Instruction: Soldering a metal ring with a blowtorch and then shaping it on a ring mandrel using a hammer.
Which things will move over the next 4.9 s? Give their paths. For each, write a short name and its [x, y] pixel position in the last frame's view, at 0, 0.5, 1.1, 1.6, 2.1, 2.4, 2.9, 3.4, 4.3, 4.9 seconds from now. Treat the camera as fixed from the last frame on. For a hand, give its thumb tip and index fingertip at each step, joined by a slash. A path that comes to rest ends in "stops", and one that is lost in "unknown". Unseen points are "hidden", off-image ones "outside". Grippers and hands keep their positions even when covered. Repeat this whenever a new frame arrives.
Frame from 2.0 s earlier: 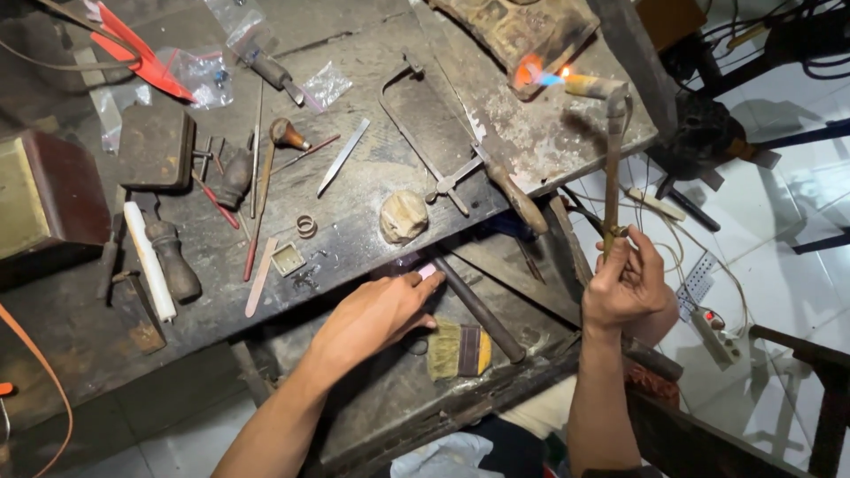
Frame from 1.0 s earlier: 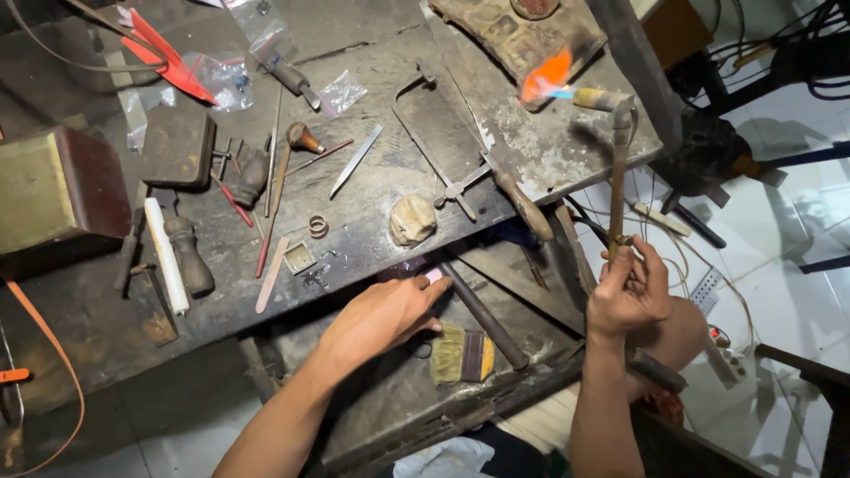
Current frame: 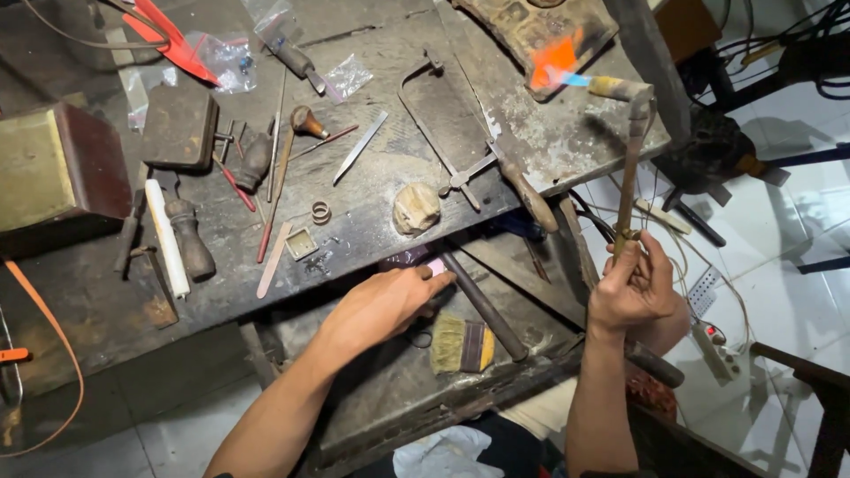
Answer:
left hand: [429, 313]/[441, 280] [419, 312]/[441, 284] [408, 309]/[439, 282] [403, 308]/[442, 285] [406, 311]/[448, 281] [409, 311]/[444, 282] [419, 307]/[442, 281] [425, 304]/[439, 281] [426, 305]/[439, 281] [432, 307]/[440, 281]

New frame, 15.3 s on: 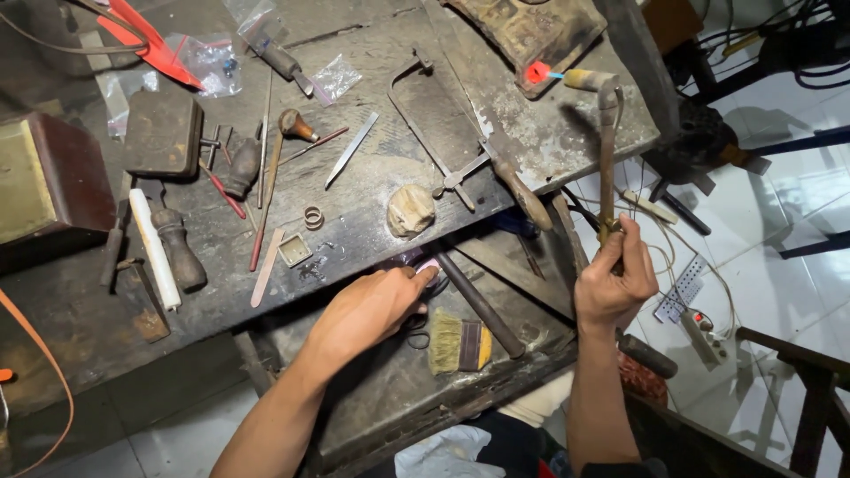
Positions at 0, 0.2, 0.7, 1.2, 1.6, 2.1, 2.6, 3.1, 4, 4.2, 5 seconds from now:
brass blowtorch: [607, 166] [609, 163] [689, 160] outside outside outside stops
steel tweezers: [351, 149] [351, 149] [351, 149] [351, 149] [351, 149] [351, 149] [351, 149] [351, 149] [351, 149] [351, 149] [421, 83]
left hand: [423, 313]/[425, 281] [415, 312]/[418, 284] [430, 290]/[418, 293] [412, 295]/[434, 276] [424, 294]/[430, 285] [419, 296]/[417, 293] [424, 308]/[432, 291] [394, 312]/[405, 310] [413, 308]/[419, 301] [414, 309]/[422, 298] [433, 302]/[423, 302]
right hand: [624, 234]/[624, 220] [613, 228]/[628, 214] [705, 217]/[714, 211] [710, 51]/[717, 51] outside [667, 19]/outside [513, 286]/[514, 280] [474, 313]/[480, 290] [486, 319]/[490, 304] [500, 297]/[503, 280] [447, 89]/[442, 107]

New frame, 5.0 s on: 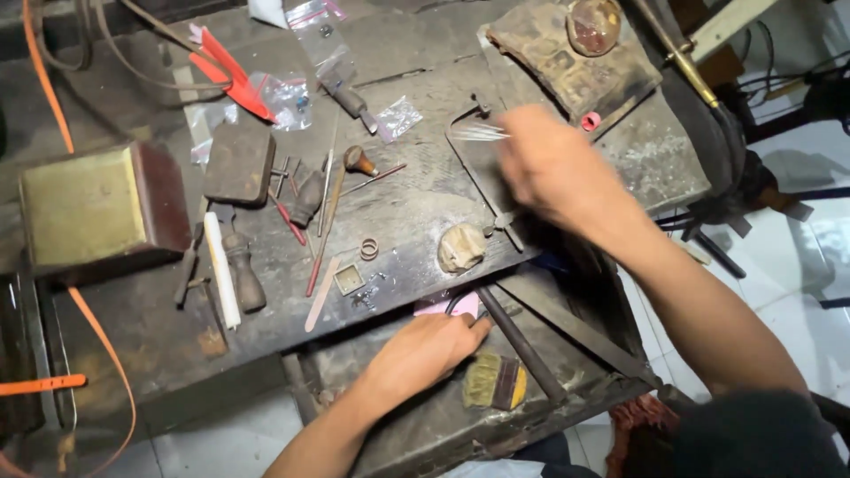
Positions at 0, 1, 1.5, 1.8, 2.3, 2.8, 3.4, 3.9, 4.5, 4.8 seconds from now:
wide metal ring: [591, 121] [564, 99] outside outside hidden hidden [582, 77] [403, 287] [377, 280] [377, 279]
steel tweezers: [481, 131] [599, 116] outside hidden hidden hidden [631, 96] [436, 277] [447, 276] [578, 132]
left hand: [476, 340]/[466, 339] [457, 344]/[457, 340] [478, 324]/[473, 326] [464, 312]/[470, 306] [458, 311]/[461, 312] [465, 314]/[467, 323] [468, 349]/[471, 342] [508, 392]/[497, 394] [424, 354]/[445, 336] [382, 289]/[374, 292]
right hand: [508, 140]/[501, 155] [612, 129]/[625, 135] outside outside outside outside [663, 107]/[660, 114] [460, 279]/[467, 274] [448, 271]/[448, 261] [582, 132]/[587, 128]

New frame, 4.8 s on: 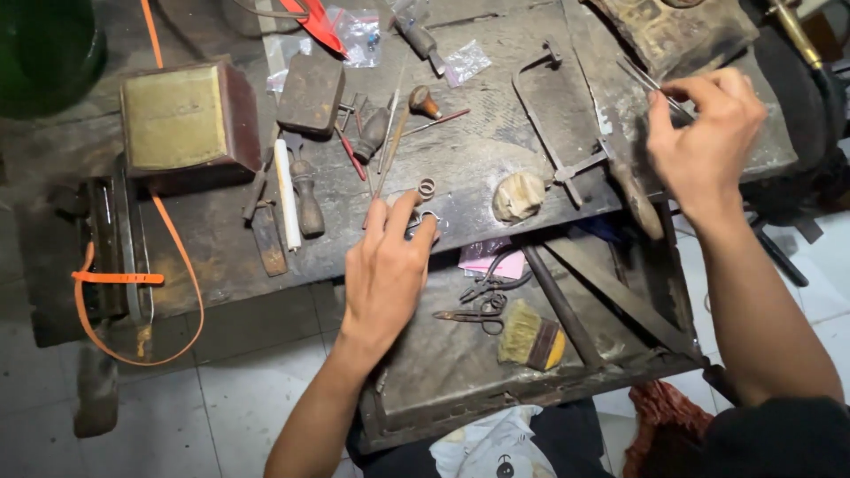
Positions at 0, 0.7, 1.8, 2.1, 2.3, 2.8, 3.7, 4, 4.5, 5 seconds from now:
wide metal ring: [428, 219] [457, 273] [428, 248] [492, 280] [475, 265] [469, 231] [464, 179] [475, 176] [476, 176] [477, 167]
tapered steel ring mandrel: [563, 308] [553, 295] [520, 332] [499, 290] [479, 284] [475, 275] [480, 260] [484, 267] [489, 270] [481, 264]
small hammer: hidden hidden hidden hidden hidden hidden [621, 243] [611, 267] [533, 180] [585, 164]
left hand: [431, 230]/[424, 230] [467, 281]/[459, 278] [425, 251]/[422, 227] [509, 290]/[509, 270] [455, 264]/[499, 260] [444, 234]/[489, 208] [451, 173]/[483, 187] [460, 173]/[495, 183] [455, 174]/[487, 227] [463, 162]/[489, 189]
right hand: [657, 89]/[664, 84] [555, 315]/[565, 291] [576, 397]/[566, 379] [528, 366]/[515, 353] [485, 399]/[508, 329] [493, 410]/[513, 359] [638, 264]/[637, 249] [642, 297]/[636, 286] [569, 209]/[559, 197] [593, 197]/[589, 185]

